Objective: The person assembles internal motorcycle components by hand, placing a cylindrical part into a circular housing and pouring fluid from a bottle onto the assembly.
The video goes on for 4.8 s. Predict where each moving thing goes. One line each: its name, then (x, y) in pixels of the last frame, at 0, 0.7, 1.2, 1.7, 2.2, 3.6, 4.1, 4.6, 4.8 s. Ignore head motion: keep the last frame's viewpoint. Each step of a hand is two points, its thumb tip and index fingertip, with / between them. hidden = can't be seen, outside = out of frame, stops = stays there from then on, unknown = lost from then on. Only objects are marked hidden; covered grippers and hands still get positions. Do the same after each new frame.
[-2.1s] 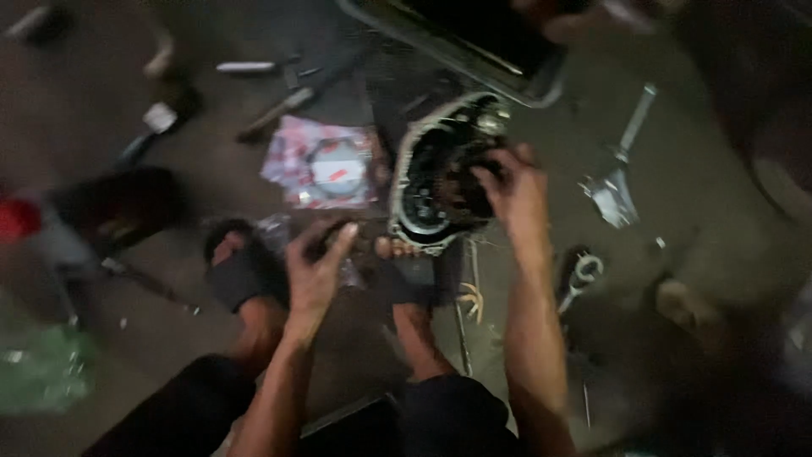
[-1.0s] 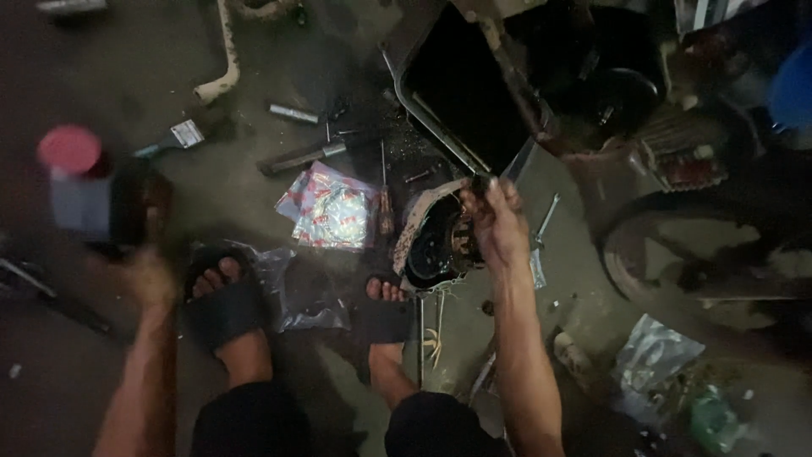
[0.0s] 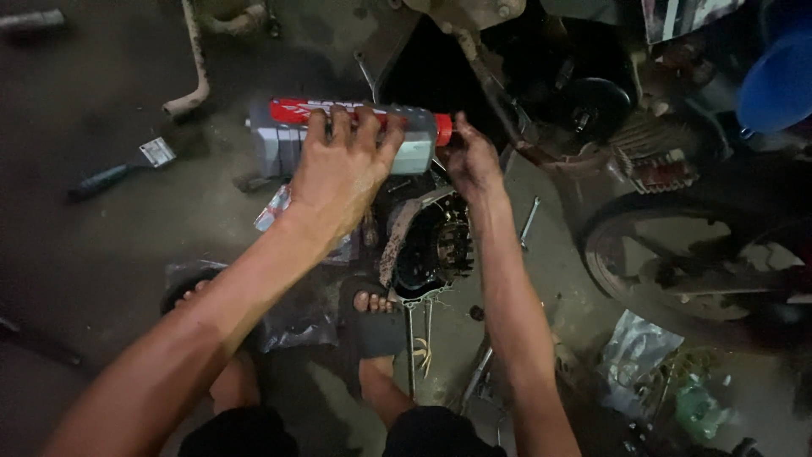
grey plastic bottle with red cap: (349, 140) (362, 146) (352, 148) (347, 152) (340, 152) hidden hidden (88, 110) (242, 156)
small cylindrical metal bushing: (457, 138) (456, 133) (456, 130) (454, 128) hidden (462, 167) (453, 152) (460, 147) (460, 154)
left hand: (372, 143)/(392, 124) (379, 146)/(401, 127) (367, 153)/(388, 132) (364, 157)/(388, 136) (358, 150)/(378, 132) unknown
right hand: (459, 113)/(453, 121) (462, 120)/(456, 133) (468, 116)/(457, 130) (457, 123)/(454, 125) (453, 115)/(454, 138) (460, 169)/(466, 153) (472, 156)/(453, 140) (465, 159)/(469, 131) (467, 162)/(473, 149)

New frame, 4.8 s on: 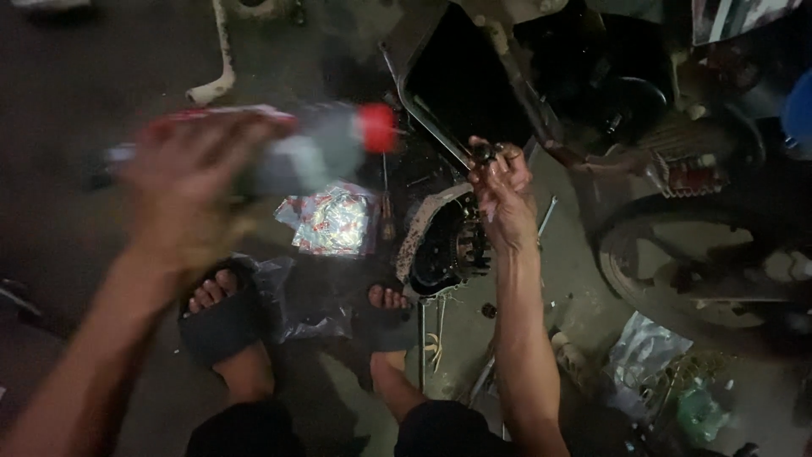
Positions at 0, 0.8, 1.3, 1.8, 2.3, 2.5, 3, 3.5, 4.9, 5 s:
grey plastic bottle with red cap: (266, 150) (374, 159) (266, 165) (261, 180) (332, 166) (347, 150) (386, 95) (402, 95) (331, 125) (330, 124)
small cylindrical metal bushing: (483, 154) (499, 141) (488, 125) (498, 131) (504, 131) (505, 116) hidden hidden (492, 129) (488, 133)
left hand: (262, 196)/(278, 121) (353, 199)/(366, 123) (256, 226)/(211, 155) (248, 241)/(209, 171) (311, 217)/(305, 147) (350, 190)/(370, 128) (412, 116)/(444, 84) (430, 108)/(451, 78) (308, 177)/(299, 114) (308, 175)/(297, 112)
right hand: (491, 162)/(497, 149) (490, 146)/(492, 148) (500, 123)/(495, 119) (512, 127)/(505, 127) (513, 125)/(506, 135) (507, 125)/(507, 123) (491, 116)/(493, 105) (466, 114)/(469, 106) (497, 147)/(494, 142) (492, 149)/(491, 147)

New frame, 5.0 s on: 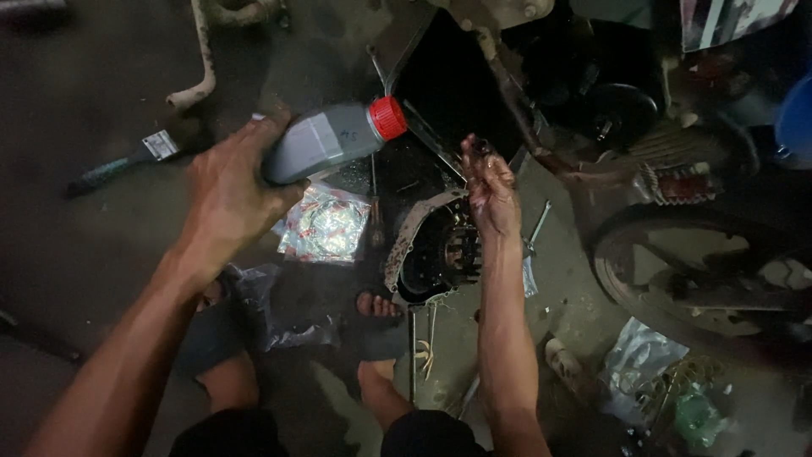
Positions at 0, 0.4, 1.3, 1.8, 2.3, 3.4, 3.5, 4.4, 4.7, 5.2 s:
grey plastic bottle with red cap: (320, 141) (316, 139) (335, 159) (344, 147) (292, 178) hidden hidden hidden hidden hidden
small cylindrical metal bushing: (481, 146) (492, 166) (478, 149) (478, 147) hidden hidden hidden (459, 147) (459, 139) (447, 160)
long knife with wooden handle and metal collar: hidden hidden hidden (290, 165) (290, 165) (290, 165) (290, 165) (297, 188) (317, 199) (342, 219)
left hand: (298, 191)/(286, 130) (295, 193)/(282, 133) (350, 193)/(377, 120) (383, 172)/(419, 117) (409, 138)/(418, 141) outside unknown
right hand: (485, 162)/(484, 160) (513, 152)/(499, 157) (487, 155)/(484, 152) (473, 158)/(476, 147) (486, 161)/(469, 153) (467, 123)/(466, 127) (473, 120)/(470, 124) (474, 133)/(464, 136) (472, 146)/(464, 133) (457, 164)/(460, 142)

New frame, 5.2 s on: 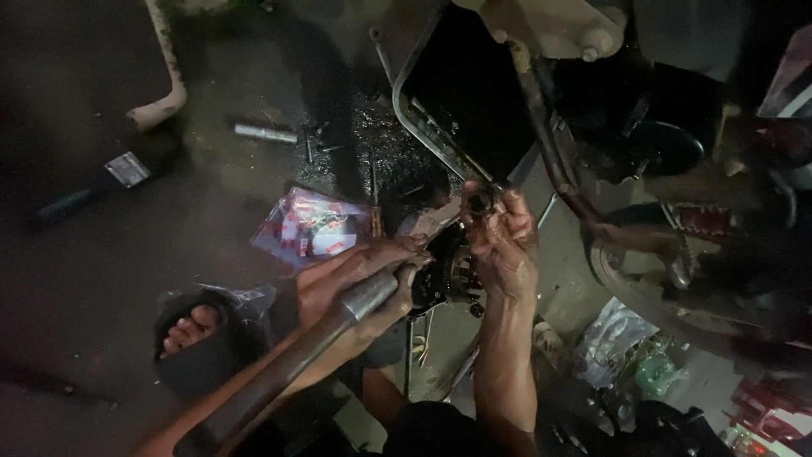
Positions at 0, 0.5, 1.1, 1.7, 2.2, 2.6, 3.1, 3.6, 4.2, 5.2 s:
small cylindrical metal bushing: (478, 203) (481, 211) (488, 230) (471, 248) (436, 209) (432, 210) (431, 210) (457, 204) (480, 226) (496, 249)
long knife with wooden handle and metal collar: (368, 294) (371, 330) (375, 360) (359, 366) (223, 224) (349, 58) (364, 58) (297, 169) (313, 337) (394, 438)
left hand: (422, 275)/(418, 255) (409, 308)/(407, 273) (421, 328)/(421, 308) (399, 335)/(430, 320) (225, 166)/(239, 138) (401, 55)/outside (405, 37)/outside (347, 166)/(343, 133) (366, 326)/(361, 299) (419, 409)/(437, 382)
right hand: (491, 213)/(495, 182) (484, 229)/(499, 205) (494, 230)/(482, 233) (485, 237)/(474, 249) (449, 203)/(445, 204) (449, 210)/(439, 208) (440, 216)/(440, 204) (457, 222)/(466, 195) (489, 245)/(502, 213) (500, 255)/(496, 248)

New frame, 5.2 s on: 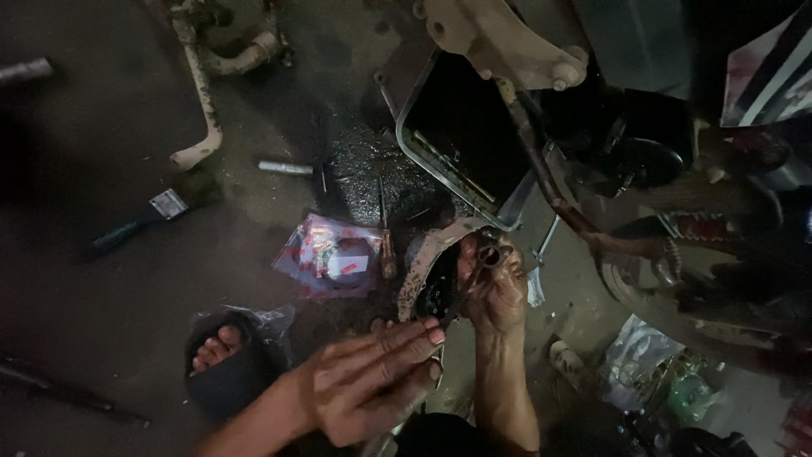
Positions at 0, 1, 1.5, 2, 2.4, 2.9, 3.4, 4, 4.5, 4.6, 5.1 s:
small cylindrical metal bushing: (490, 256) (489, 264) (474, 280) (451, 247) (457, 264) (454, 261) (453, 265) (460, 253) (440, 267) (440, 257) (428, 245)
long knife with wooden handle and metal collar: (396, 419) (405, 386) (355, 406) (350, 346) (346, 389) (367, 404) (383, 417) (311, 389) (283, 346) (295, 356) (224, 344)
left hand: (419, 394)/(434, 371) (423, 395)/(424, 389) (380, 381)/(426, 367) (344, 305)/(421, 318) (383, 364)/(384, 350) (388, 376)/(393, 348) (396, 391)/(408, 359) (346, 381)/(346, 349) (327, 343)/(311, 321) (337, 345)/(318, 324) (273, 322)/(251, 308)
right hand: (494, 262)/(490, 256) (492, 252)/(484, 257) (477, 267)/(460, 288) (457, 239)/(461, 258) (474, 263)/(467, 261) (470, 273)/(470, 248) (465, 277)/(462, 252) (475, 267)/(464, 240) (433, 275)/(438, 266) (437, 253)/(443, 256) (409, 103)/(433, 101)

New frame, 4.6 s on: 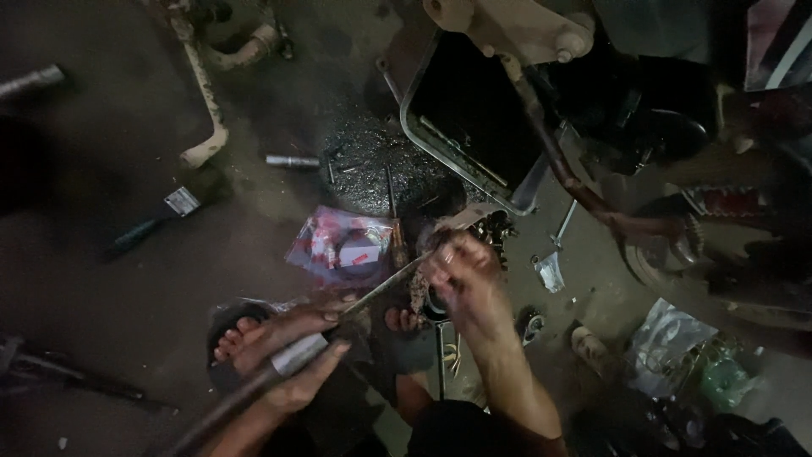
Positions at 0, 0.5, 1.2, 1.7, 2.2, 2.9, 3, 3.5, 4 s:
small cylindrical metal bushing: (443, 250) (429, 238) (408, 220) (421, 231) (422, 239) (459, 231) (456, 230) (474, 219) (462, 224)
long knife with wooden handle and metal collar: (299, 353) (231, 341) (297, 364) (359, 347) (367, 335) (365, 381) (364, 384) (384, 378) (406, 351)
left hand: (341, 341)/(321, 321) (277, 320)/(254, 307) (332, 333)/(322, 320) (372, 419)/(388, 369) (341, 375)/(382, 358) (386, 382)/(390, 366) (387, 377)/(391, 360) (394, 439)/(412, 393) (401, 399)/(426, 362)
right hand: (439, 246)/(445, 249) (406, 94)/(431, 90) (417, 228)/(413, 201) (433, 233)/(449, 201) (432, 241)/(436, 195) (462, 243)/(454, 222) (459, 238)/(451, 212) (487, 226)/(466, 204) (474, 241)/(467, 215)

